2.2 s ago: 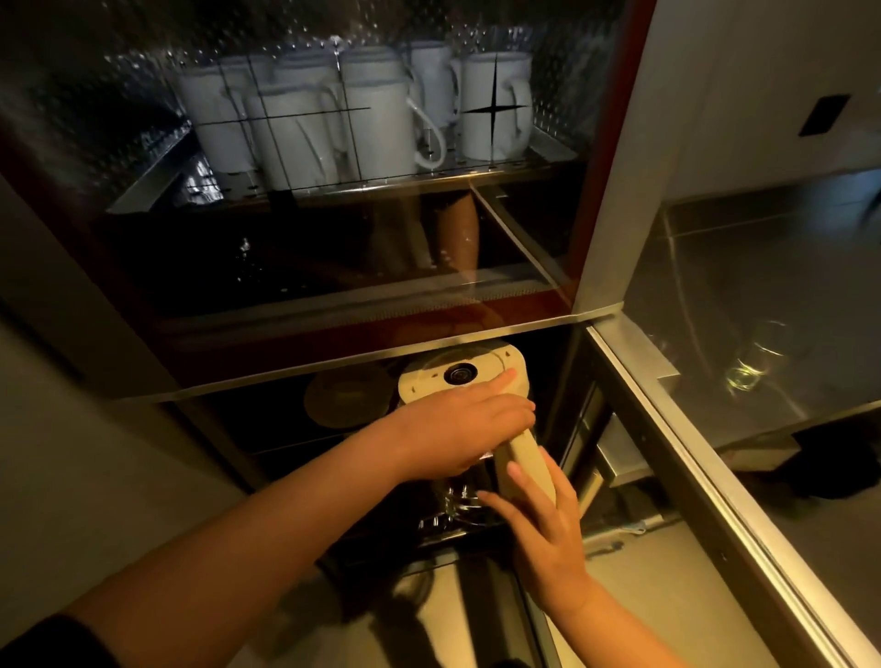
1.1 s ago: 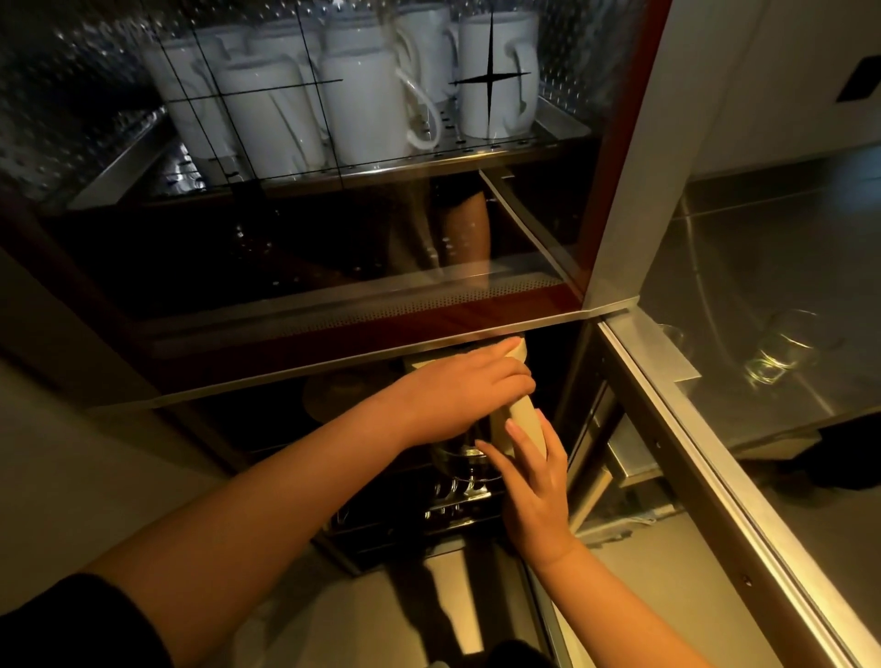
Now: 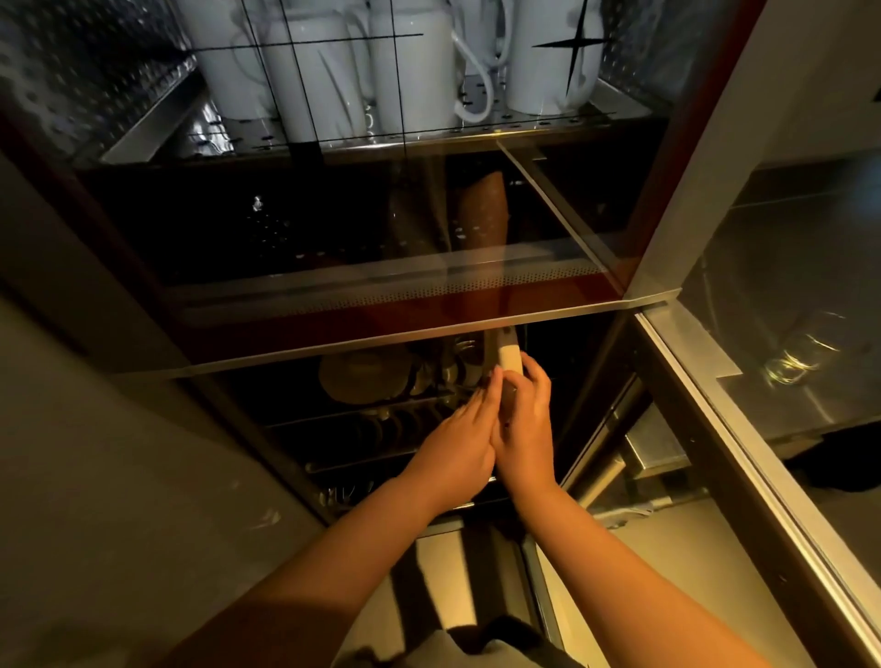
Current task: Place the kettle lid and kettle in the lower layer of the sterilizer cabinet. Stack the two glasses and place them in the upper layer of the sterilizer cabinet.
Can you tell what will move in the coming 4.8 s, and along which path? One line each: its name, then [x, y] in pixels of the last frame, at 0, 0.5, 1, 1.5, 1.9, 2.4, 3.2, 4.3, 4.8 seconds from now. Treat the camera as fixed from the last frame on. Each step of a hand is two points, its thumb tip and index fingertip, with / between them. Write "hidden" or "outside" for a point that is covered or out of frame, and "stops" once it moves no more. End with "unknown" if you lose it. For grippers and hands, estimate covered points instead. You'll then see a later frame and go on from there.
glass kettle with cream lid and handle: [475, 361] [475, 361] [469, 362] [468, 360] [467, 361] [475, 361] [493, 348] stops
left hand: [501, 427]/[499, 362] [496, 441]/[503, 376] [485, 446]/[494, 376] [490, 427]/[493, 362] [483, 450]/[499, 386] [474, 436]/[502, 383] [559, 471]/[574, 405] [809, 640]/outside [817, 388]/[821, 322]
right hand: [482, 399]/[499, 363] [499, 439]/[506, 383] [500, 450]/[499, 384] [488, 432]/[494, 369] [503, 446]/[501, 383] [523, 453]/[510, 386] [571, 496]/[588, 427] outside outside

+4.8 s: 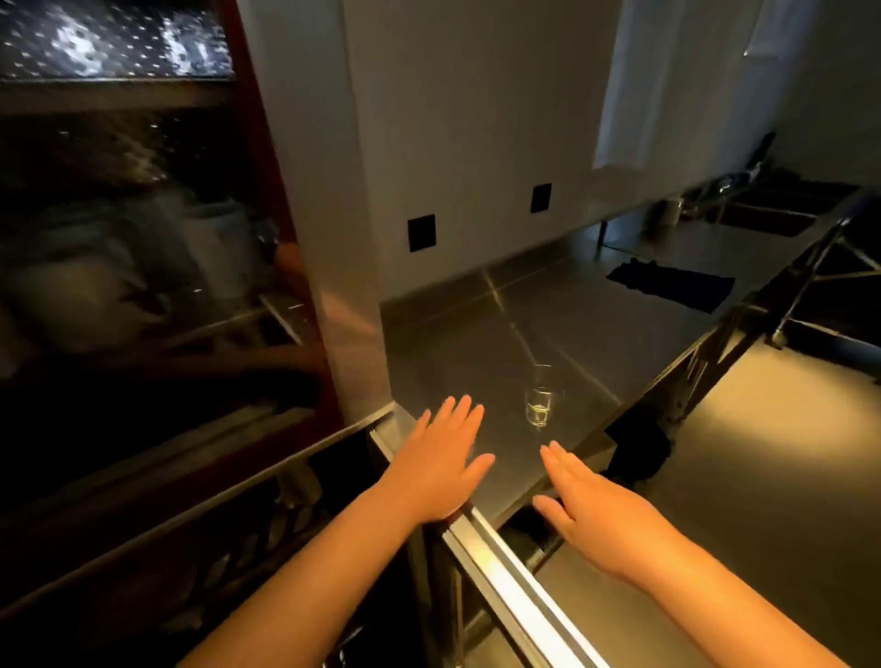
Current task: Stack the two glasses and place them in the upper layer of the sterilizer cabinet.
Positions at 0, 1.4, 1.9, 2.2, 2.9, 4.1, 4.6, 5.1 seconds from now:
tall clear drinking glass: [541, 397] [544, 393] [533, 409] [529, 381] [497, 406] [499, 422] [500, 421] [526, 385]
small clear glass: hidden [466, 423] [477, 419] [489, 417] [488, 427] [488, 419] [488, 418] [508, 388]
left hand: [490, 450]/[482, 397] [462, 435]/[472, 406] [481, 439]/[482, 401] [484, 434]/[485, 389] [485, 437]/[469, 395] [461, 440]/[466, 399] [460, 439]/[467, 399] [483, 398]/[481, 402]
right hand: [530, 487]/[539, 430] [543, 409]/[535, 383] [543, 422]/[532, 405] [533, 404]/[526, 382] [508, 426]/[496, 406] [467, 436]/[515, 395] [468, 429]/[514, 394] [492, 399]/[540, 356]

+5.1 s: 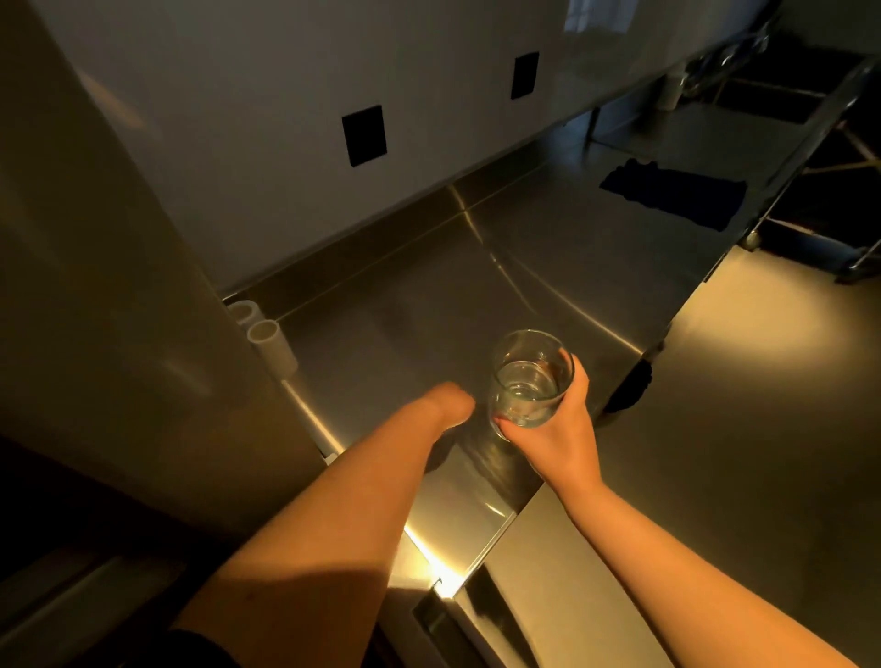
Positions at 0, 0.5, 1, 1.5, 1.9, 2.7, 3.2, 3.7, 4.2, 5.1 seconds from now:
tall clear drinking glass: [529, 375] [545, 326] [530, 359] [470, 527] outside hidden hidden hidden hidden hidden
small clear glass: [518, 415] [513, 394] [496, 447] outside outside hidden hidden hidden hidden hidden
left hand: [471, 397]/[467, 395] [483, 351]/[532, 357] [493, 368]/[552, 385] [438, 533]/[539, 527] outside unknown
right hand: [488, 415]/[555, 346] [486, 381]/[577, 282] [459, 444]/[574, 290] outside/[523, 428] unknown

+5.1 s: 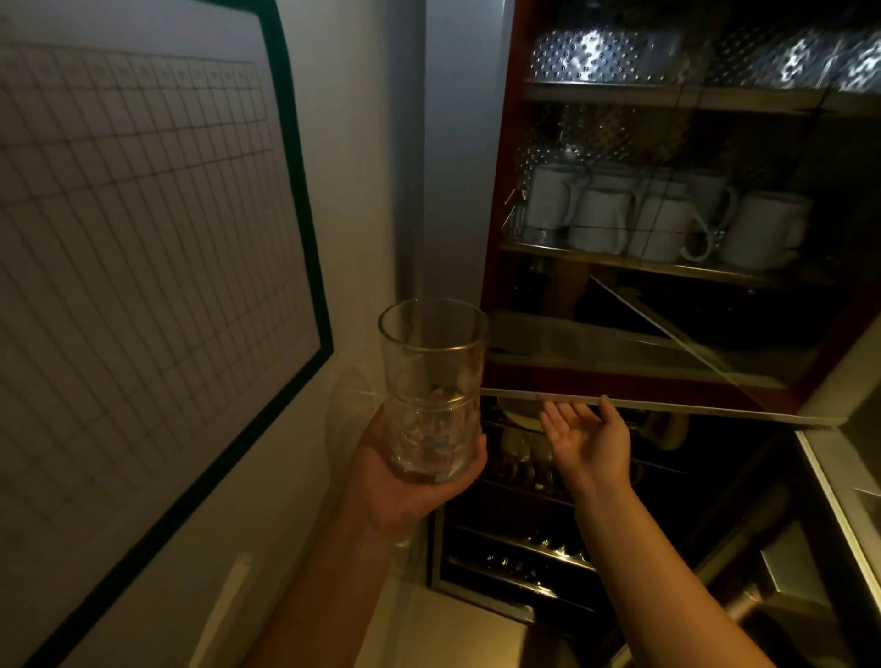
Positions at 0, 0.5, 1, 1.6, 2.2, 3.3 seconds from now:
tall clear drinking glass: [434, 366] [430, 372] [420, 359] [401, 372] [381, 367] [370, 371]
small clear glass: [432, 441] [431, 452] [423, 436] [405, 450] [383, 450] [384, 446]
red-trimmed glass cabinet door with star motif: [661, 193] [661, 193] [669, 168] [668, 173] [688, 165] [713, 160]
left hand: [408, 398]/[467, 406] [395, 403]/[456, 409] [394, 390]/[448, 390] [375, 407]/[432, 405] [350, 422]/[405, 406] [361, 414]/[401, 411]
right hand: [592, 398]/[570, 405] [466, 262]/[426, 214] [434, 249]/[404, 218] [443, 261]/[404, 236] [469, 281]/[421, 255] [353, 250]/[331, 174]

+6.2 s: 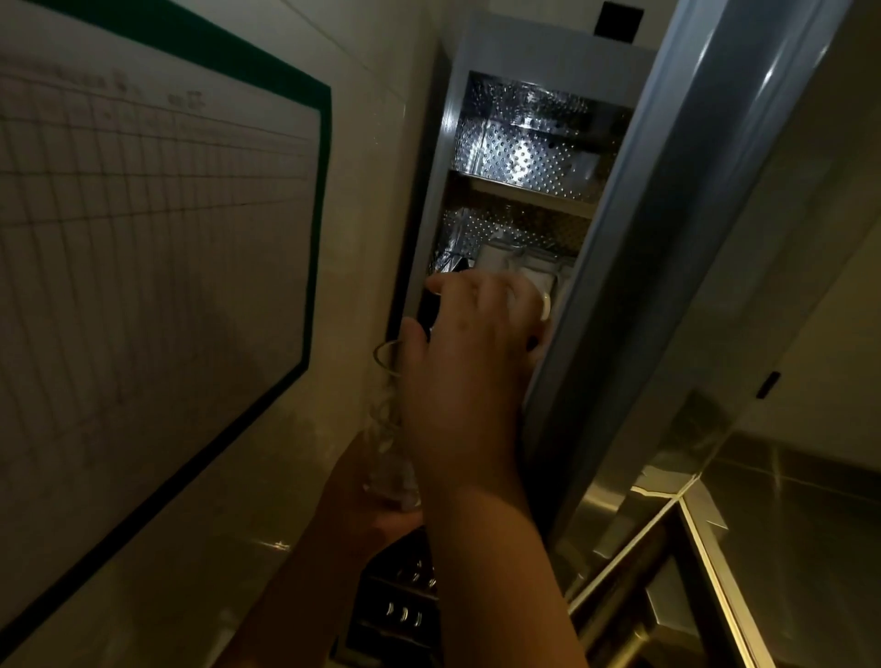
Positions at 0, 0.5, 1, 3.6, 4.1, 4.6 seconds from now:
tall clear drinking glass: hidden hidden [505, 419] [638, 224] [648, 189] [669, 169]
small clear glass: hidden hidden [489, 487] hidden [604, 243] [596, 234]
red-trimmed glass cabinet door with star motif: hidden [794, 411] outside [771, 246] hidden hidden

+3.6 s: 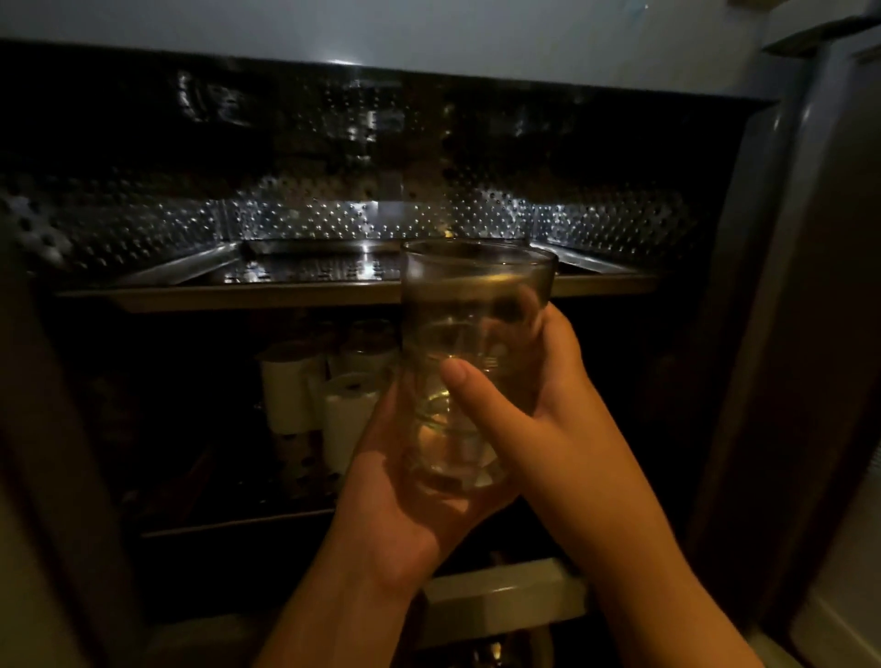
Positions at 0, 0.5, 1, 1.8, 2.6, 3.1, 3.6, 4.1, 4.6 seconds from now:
tall clear drinking glass: [474, 331] [465, 251] [497, 191] [456, 249] [502, 260] [530, 221] [541, 214] [520, 209] [507, 211]
small clear glass: hidden [425, 365] [399, 357] [333, 347] [328, 243] [338, 187] [334, 172] [346, 187] [358, 208]
right hand: [444, 369]/[490, 279] [465, 287]/[500, 192] [463, 220]/[517, 143] [463, 319]/[496, 201] [497, 325]/[534, 199] [507, 275]/[615, 162] [513, 247]/[588, 127] [498, 236]/[554, 144] [480, 232]/[512, 150]

